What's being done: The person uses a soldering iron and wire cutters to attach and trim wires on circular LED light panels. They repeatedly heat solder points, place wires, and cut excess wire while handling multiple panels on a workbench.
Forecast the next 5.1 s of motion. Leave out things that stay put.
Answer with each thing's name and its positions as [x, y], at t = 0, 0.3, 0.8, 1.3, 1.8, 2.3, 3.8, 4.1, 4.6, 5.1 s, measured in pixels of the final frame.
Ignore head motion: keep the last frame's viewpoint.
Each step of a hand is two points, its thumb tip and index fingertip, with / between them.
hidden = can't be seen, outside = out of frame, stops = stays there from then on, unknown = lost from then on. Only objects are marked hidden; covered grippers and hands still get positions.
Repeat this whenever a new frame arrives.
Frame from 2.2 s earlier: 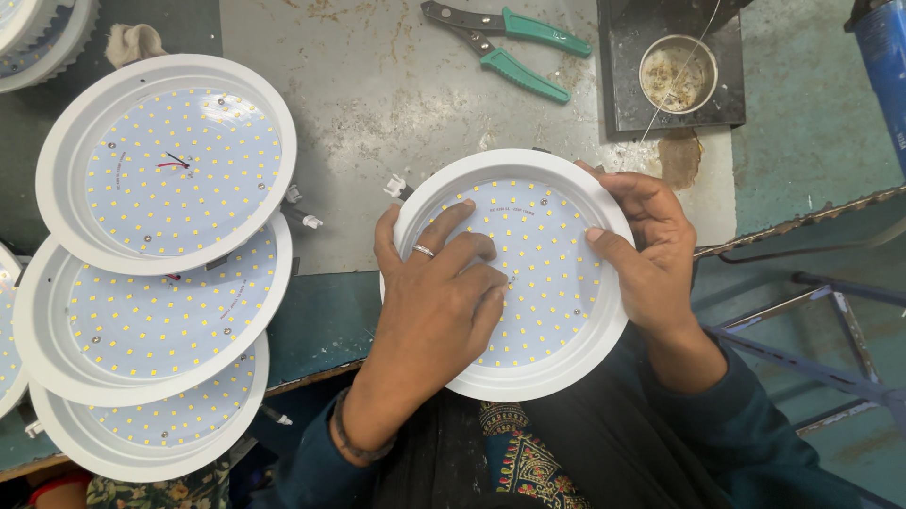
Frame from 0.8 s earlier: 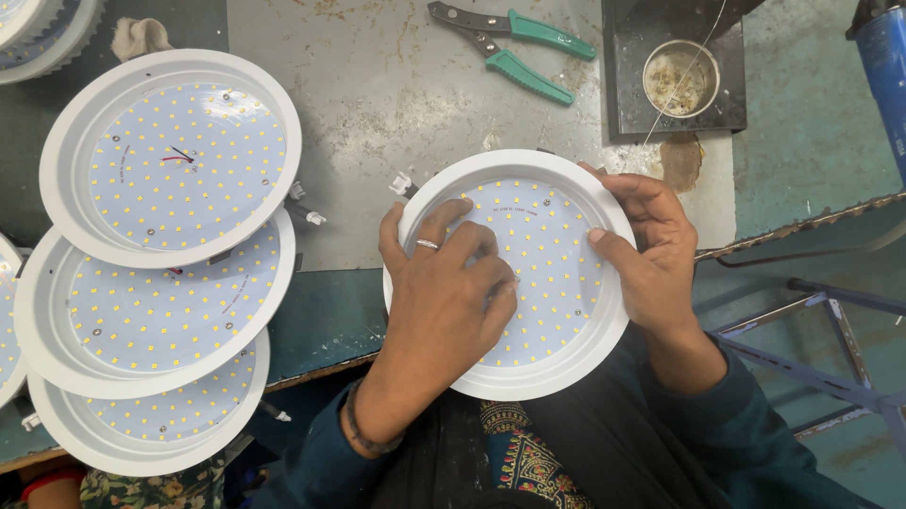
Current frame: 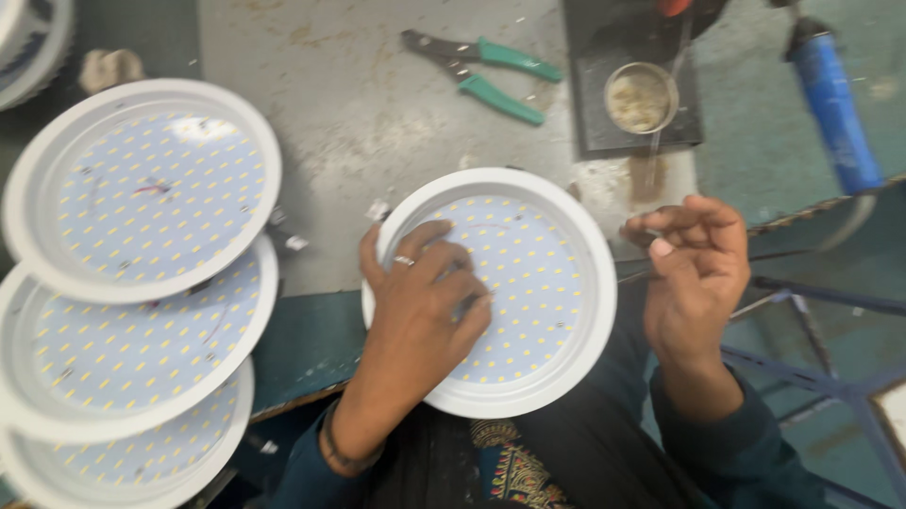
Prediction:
round white LED light panel: [490, 293] [483, 285] [500, 283] [507, 277] [509, 276] [502, 280] [505, 275] stops
blue-handled soldering iron: [813, 49] [813, 49] [892, 220] [625, 310] [604, 318] [656, 317] [640, 323] stops
right hand: [656, 238]/[690, 197] [763, 127]/[859, 79] outside [704, 281]/[703, 271] [675, 295]/[682, 283] [717, 303]/[723, 298] [692, 306]/[691, 293] [687, 303]/[686, 292] [688, 308]/[687, 296] [682, 311]/[685, 301]

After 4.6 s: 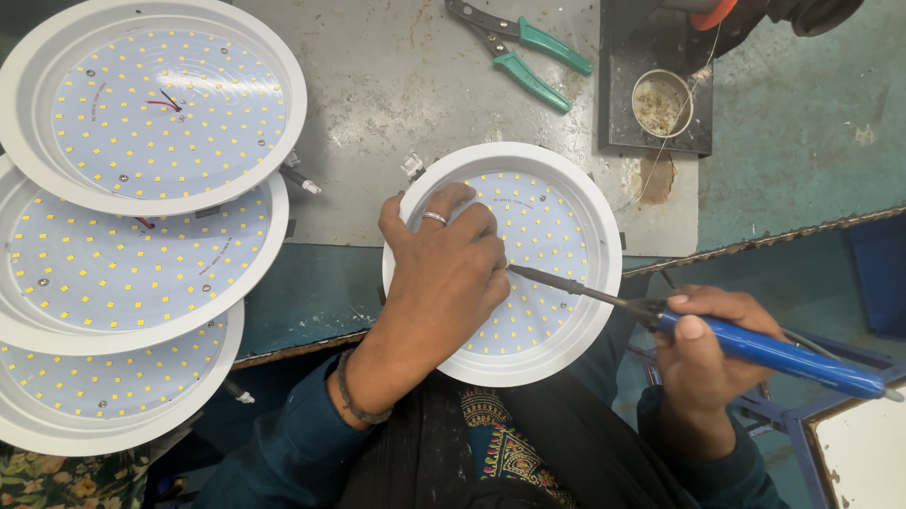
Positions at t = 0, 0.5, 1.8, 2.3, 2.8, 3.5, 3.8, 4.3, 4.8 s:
round white LED light panel: [503, 264] [504, 262] [507, 254] [482, 248] [479, 270] [453, 276] stops
blue-handled soldering iron: [679, 324] [676, 324] [772, 311] [750, 288] [612, 267] [591, 271] [590, 272] [599, 270] [645, 291]
left hand: [500, 273]/[494, 269] [502, 271]/[493, 268] [423, 234]/[404, 198] outside outside [460, 292]/[458, 284] [462, 286]/[455, 283] [457, 288]/[450, 285] [450, 294]/[441, 294]
right hand: [691, 320]/[688, 310] [685, 322]/[686, 315] [780, 338]/[777, 311] [752, 335]/[750, 301] [580, 301]/[609, 275] [539, 311]/[577, 294] [540, 309]/[577, 294] [539, 312]/[588, 292] [640, 333]/[669, 291]

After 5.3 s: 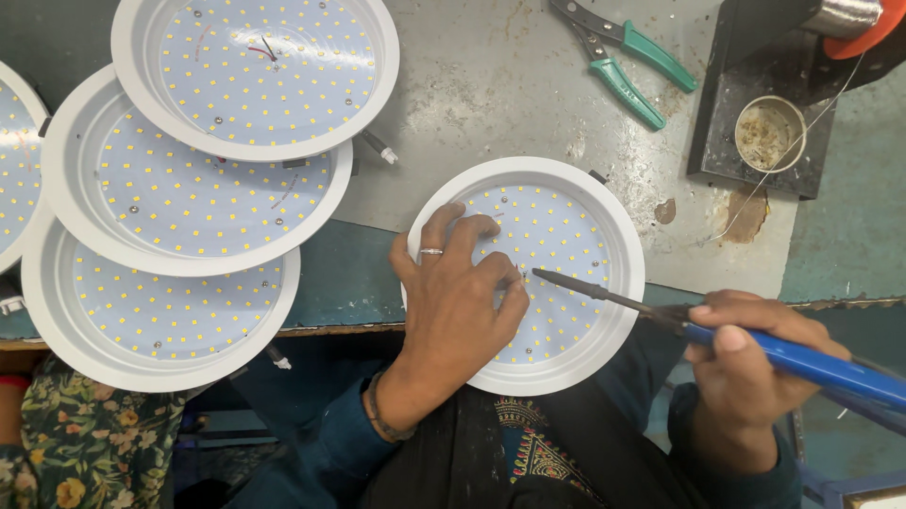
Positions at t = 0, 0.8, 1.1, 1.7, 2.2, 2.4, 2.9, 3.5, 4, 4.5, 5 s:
round white LED light panel: [524, 276] [519, 275] [519, 276] [521, 279] [538, 270] [562, 255] [529, 252] [539, 244] stops
blue-handled soldering iron: [705, 335] [712, 330] [715, 322] [770, 311] [762, 239] [739, 231] [688, 299] [693, 243] [671, 260] stops
left hand: [519, 286]/[507, 284] [518, 287]/[504, 285] [517, 287]/[506, 284] [453, 346]/[386, 276] [553, 182]/[581, 152] [670, 174]/[693, 149] [445, 251]/[481, 221] [521, 273]/[521, 266] [522, 272]/[520, 266] [524, 264]/[514, 263] [520, 272]/[513, 266]
right hand: [729, 332]/[725, 313] [717, 317]/[704, 304] [725, 310]/[705, 298] [827, 316]/[805, 306] [714, 292]/[762, 247] [656, 281]/[735, 237] [595, 326]/[681, 320] [624, 290]/[671, 266] [610, 300]/[653, 282] [612, 302]/[652, 287] [613, 299]/[651, 279]

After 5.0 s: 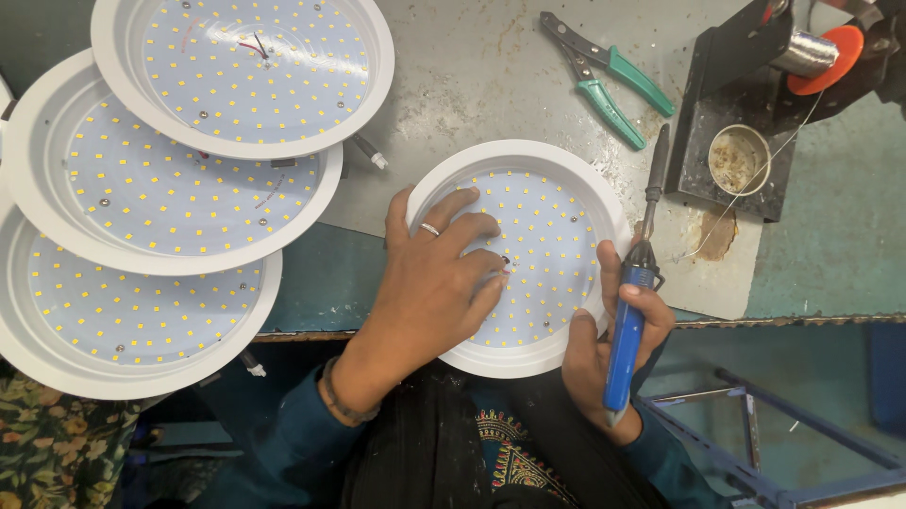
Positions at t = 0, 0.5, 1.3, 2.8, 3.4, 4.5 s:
blue-handled soldering iron: [637, 276] [631, 273] [676, 303] [659, 351] [678, 351] [679, 345]
right hand: [582, 312]/[621, 293] [578, 314]/[617, 289] [660, 338]/[695, 301] [686, 363]/[660, 336] [701, 361]/[674, 334] [712, 358]/[683, 331]

